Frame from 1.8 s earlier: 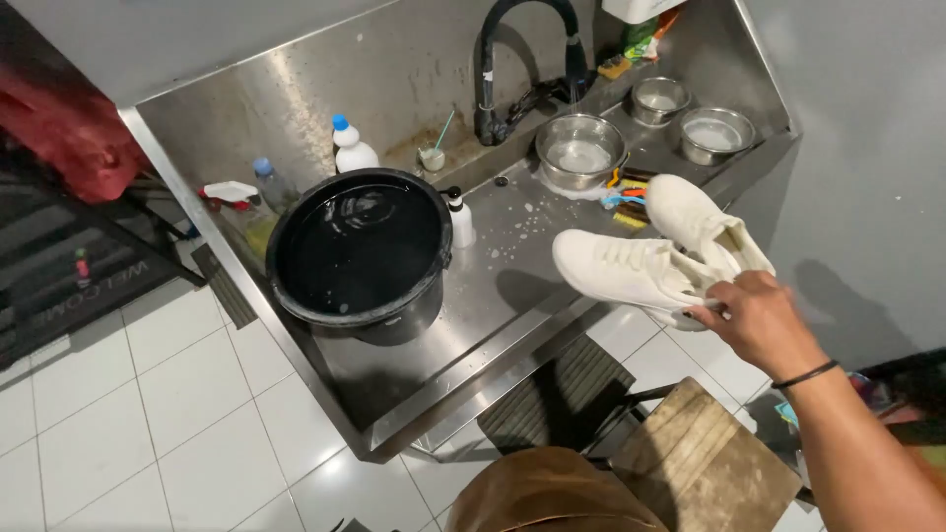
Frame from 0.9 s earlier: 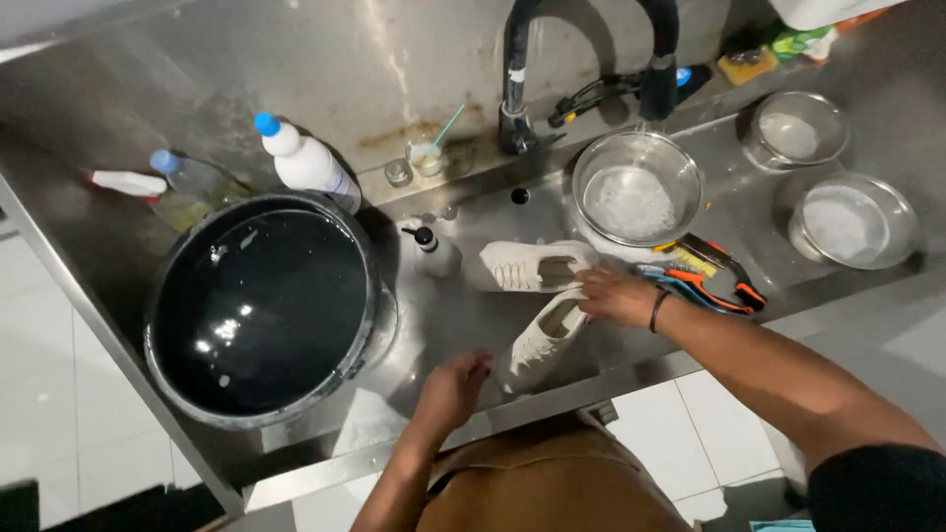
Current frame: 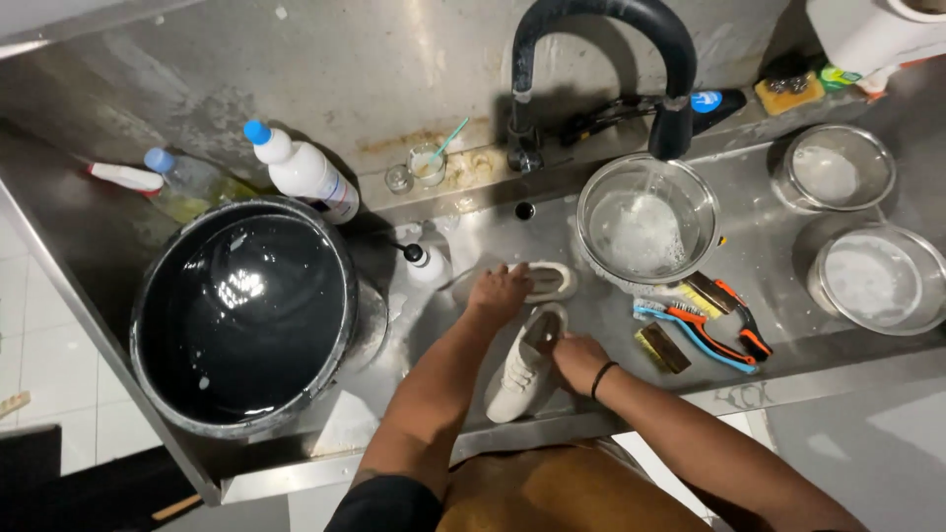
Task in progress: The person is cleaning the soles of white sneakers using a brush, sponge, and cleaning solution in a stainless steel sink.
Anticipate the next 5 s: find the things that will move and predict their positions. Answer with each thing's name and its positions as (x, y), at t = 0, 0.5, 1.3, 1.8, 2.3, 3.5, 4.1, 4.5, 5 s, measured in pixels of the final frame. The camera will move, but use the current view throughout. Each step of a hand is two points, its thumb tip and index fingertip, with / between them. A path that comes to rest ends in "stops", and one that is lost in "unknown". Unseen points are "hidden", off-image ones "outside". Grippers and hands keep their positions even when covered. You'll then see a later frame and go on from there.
white sneaker: (526, 365) (516, 366) (517, 362) (517, 354) (527, 339) (503, 349) (463, 318) (466, 334) (481, 332)
white sneaker: (510, 282) (484, 325) (488, 326) (487, 319) (486, 316) (502, 304) (503, 302) (502, 311) (502, 311)
black shoe tree with blue label: (658, 111) (658, 111) (658, 111) (658, 111) (666, 103) (733, 101) (601, 281) (551, 295) (568, 315)
black shoe tree with blue label: (613, 115) (613, 115) (613, 115) (613, 115) (613, 115) (730, 190) (663, 237) (615, 271) (550, 316)
left hand: (516, 292)/(528, 284) (492, 353)/(500, 334) (500, 364)/(521, 333) (496, 333)/(490, 320) (519, 316)/(512, 319) (525, 332)/(530, 334) (510, 350)/(506, 351) (488, 356)/(489, 351) (490, 339)/(484, 341)
right hand: (550, 366)/(533, 345) (539, 354)/(531, 341) (529, 350)/(536, 346) (551, 327)/(552, 317) (654, 162)/(655, 108) (738, 151)/(737, 142) (628, 326)/(624, 323) (576, 321)/(569, 318) (621, 334)/(606, 315)

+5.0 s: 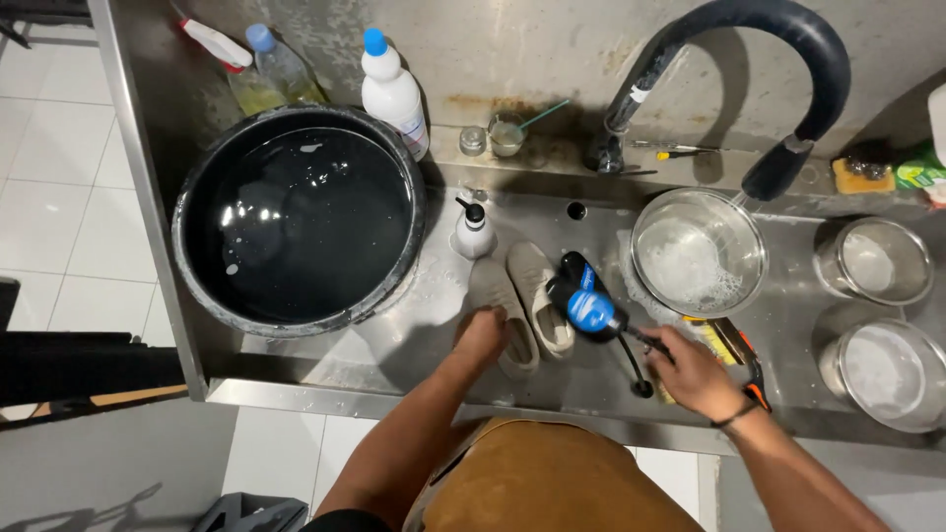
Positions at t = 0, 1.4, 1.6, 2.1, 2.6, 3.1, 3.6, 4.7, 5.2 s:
white sneaker: (503, 315) (532, 264) (521, 268) (509, 299) (536, 296) (558, 262) (525, 252) (362, 355) (362, 355)
black shoe tree with blue label: (606, 321) (589, 311) (589, 313) (574, 304) hidden hidden hidden (384, 353) (384, 353)
black shoe tree with blue label: (599, 307) (599, 307) (599, 307) (599, 307) (599, 307) (599, 307) (599, 307) (599, 307) (588, 291)
left hand: (510, 324)/(504, 324) (532, 326)/(520, 277) (529, 325)/(534, 292) (549, 356)/(541, 311) (543, 391)/(518, 313) (559, 392)/(536, 323) (555, 399)/(521, 316) (466, 434)/(459, 417) (551, 312)/(543, 294)
right hand: (652, 353)/(641, 332) (588, 308)/(582, 299) (582, 319)/(574, 291) (599, 242)/(602, 260) (545, 323)/(539, 308) (565, 305)/(561, 287) (575, 290)/(574, 266) (483, 348)/(464, 333) (623, 335)/(620, 326)

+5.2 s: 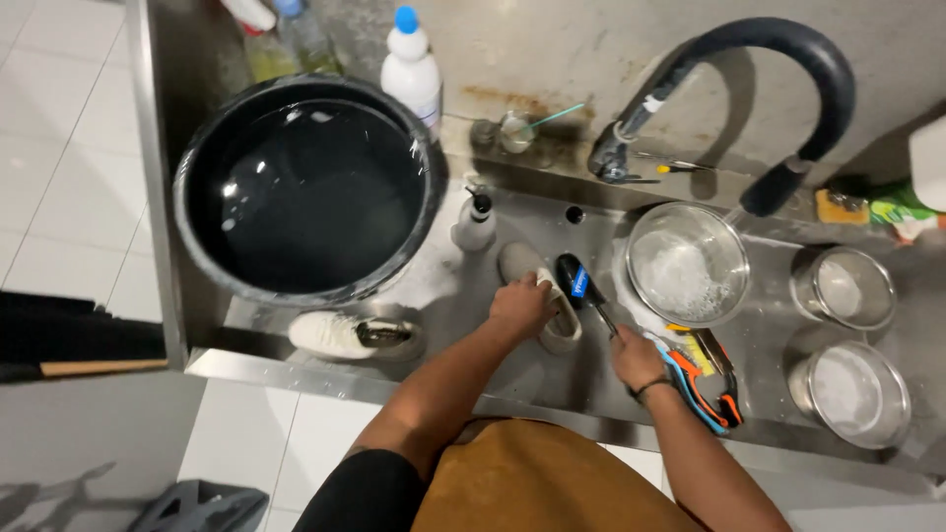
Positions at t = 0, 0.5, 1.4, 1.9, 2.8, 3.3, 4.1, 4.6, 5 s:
white sneaker: (540, 297) (542, 294) (559, 307) (546, 311) (544, 316) (555, 297) (581, 250) (686, 237) (649, 234)
black shoe tree with blue label: (585, 294) (585, 315) (589, 315) (614, 340) (571, 332) (594, 318) (654, 282) hidden hidden
left hand: (551, 310)/(543, 292) (547, 300)/(541, 301) (549, 297)/(542, 296) (549, 312)/(542, 309) (551, 319)/(550, 318) (595, 243)/(598, 225) (604, 307)/(581, 270) (636, 323)/(593, 228) (615, 326)/(563, 241)
right hand: (615, 339)/(612, 331) (626, 344)/(612, 325) (608, 337)/(598, 335) (667, 366)/(653, 355) (579, 359)/(576, 360) unknown

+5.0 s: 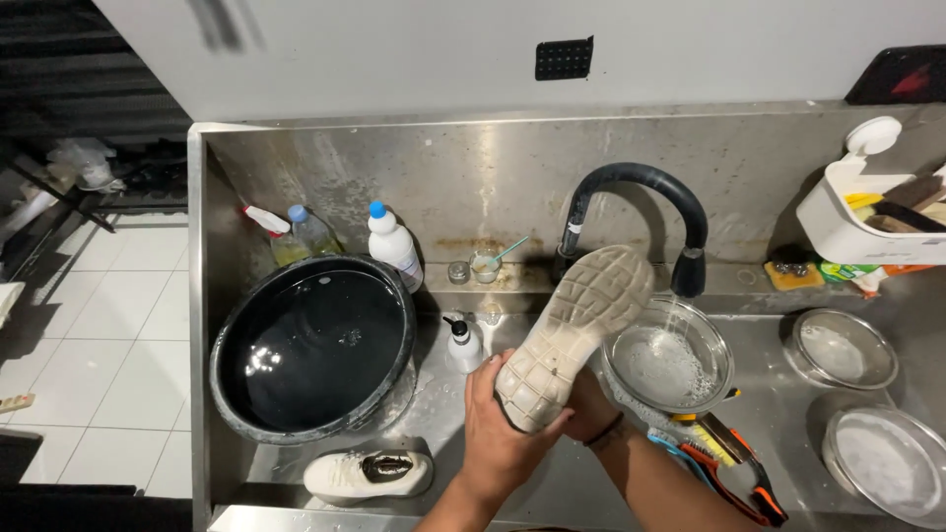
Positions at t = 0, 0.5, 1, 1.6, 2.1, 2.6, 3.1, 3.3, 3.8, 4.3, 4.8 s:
white sneaker: (573, 337) (548, 374) (539, 424) (528, 415) (529, 367) (541, 347) (542, 373) (542, 375) (538, 410) stops
small yellow and black screwdriver: (630, 270) (630, 270) (630, 270) (630, 270) hidden hidden hidden (613, 296) (548, 426) stops
left hand: (566, 419)/(506, 354) (543, 428)/(513, 377) (543, 465)/(523, 411) (526, 456)/(512, 402) (533, 423)/(505, 396) (539, 407)/(501, 375) (538, 427)/(509, 395) (537, 427)/(511, 396) (526, 448)/(501, 402) stops
right hand: (567, 341)/(564, 335) (556, 396)/(539, 392) (553, 436)/(546, 433) (605, 309)/(602, 316) (623, 266)/(647, 272) (613, 269)/(627, 275) (615, 294)/(651, 274) (605, 305)/(614, 294) (557, 445)/(540, 432) (551, 445)/(534, 432) (551, 432)/(534, 429)

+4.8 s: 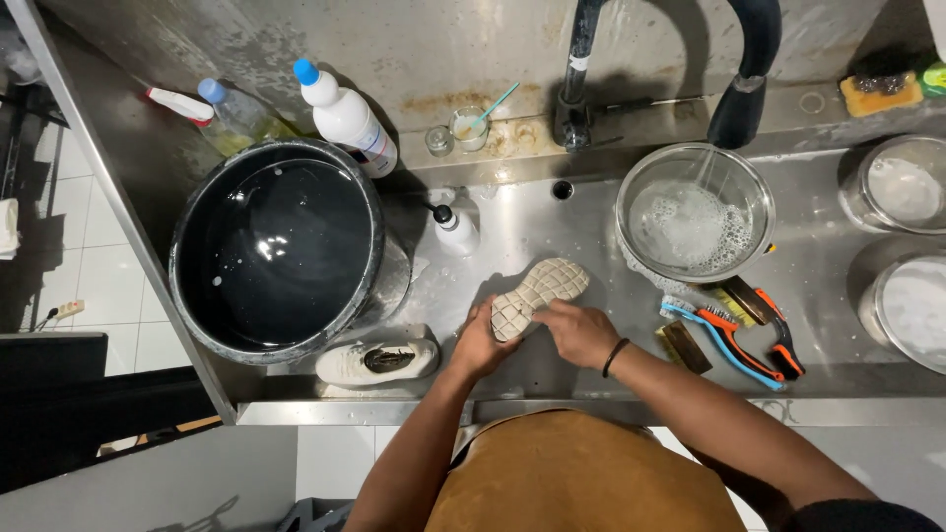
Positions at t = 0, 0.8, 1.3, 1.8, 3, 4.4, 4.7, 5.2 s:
white sneaker: (538, 299) (543, 305) (517, 291) (512, 284) (513, 287) (509, 332) (507, 327) (504, 317)
small yellow and black screwdriver: (544, 316) (644, 278) (588, 316) (517, 315) (520, 320) (562, 178) (616, 212) (659, 106)
left hand: (523, 339)/(495, 295) (523, 348)/(508, 297) (496, 353)/(461, 302) (498, 348)/(456, 298) (504, 350)/(457, 300) (487, 371)/(473, 324) (487, 362)/(486, 331) unknown
right hand: (553, 322)/(535, 319) (645, 298)/(642, 270) (580, 309)/(569, 298) (533, 322)/(511, 310) (531, 320)/(513, 311) (566, 191)/(565, 184) (608, 214)/(608, 213) (615, 200)/(624, 187)

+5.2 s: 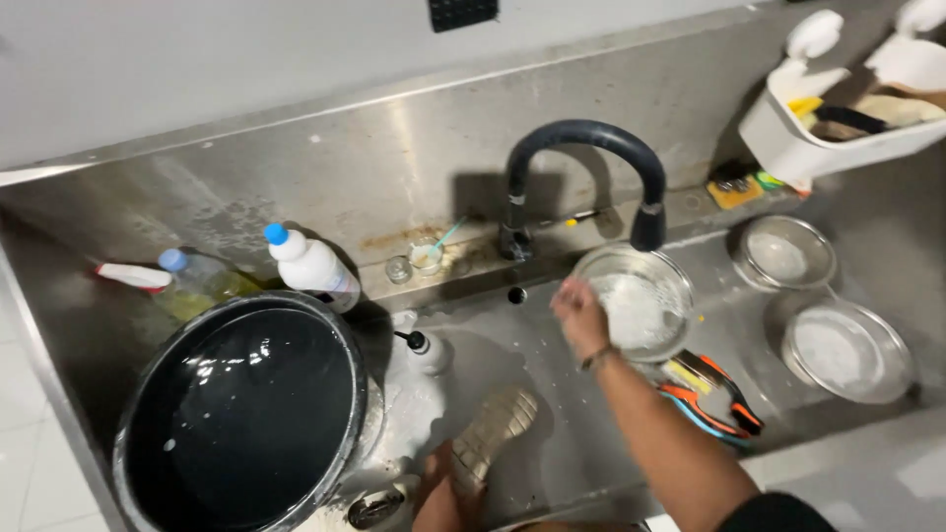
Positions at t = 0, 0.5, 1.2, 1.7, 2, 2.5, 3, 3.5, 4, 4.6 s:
white sneaker: (487, 430) (481, 421) (464, 423) (455, 422) (462, 425) (463, 421) (463, 425) (475, 433) (462, 435) (445, 435)
right hand: (561, 299)/(566, 286) (608, 393)/(605, 397) (600, 258)/(584, 254) (587, 250)/(571, 232) (641, 231)/(660, 194) (633, 235)/(645, 213) (632, 241)/(666, 191) (606, 328)/(613, 332) (562, 431)/(555, 431) (516, 425)/(500, 414)

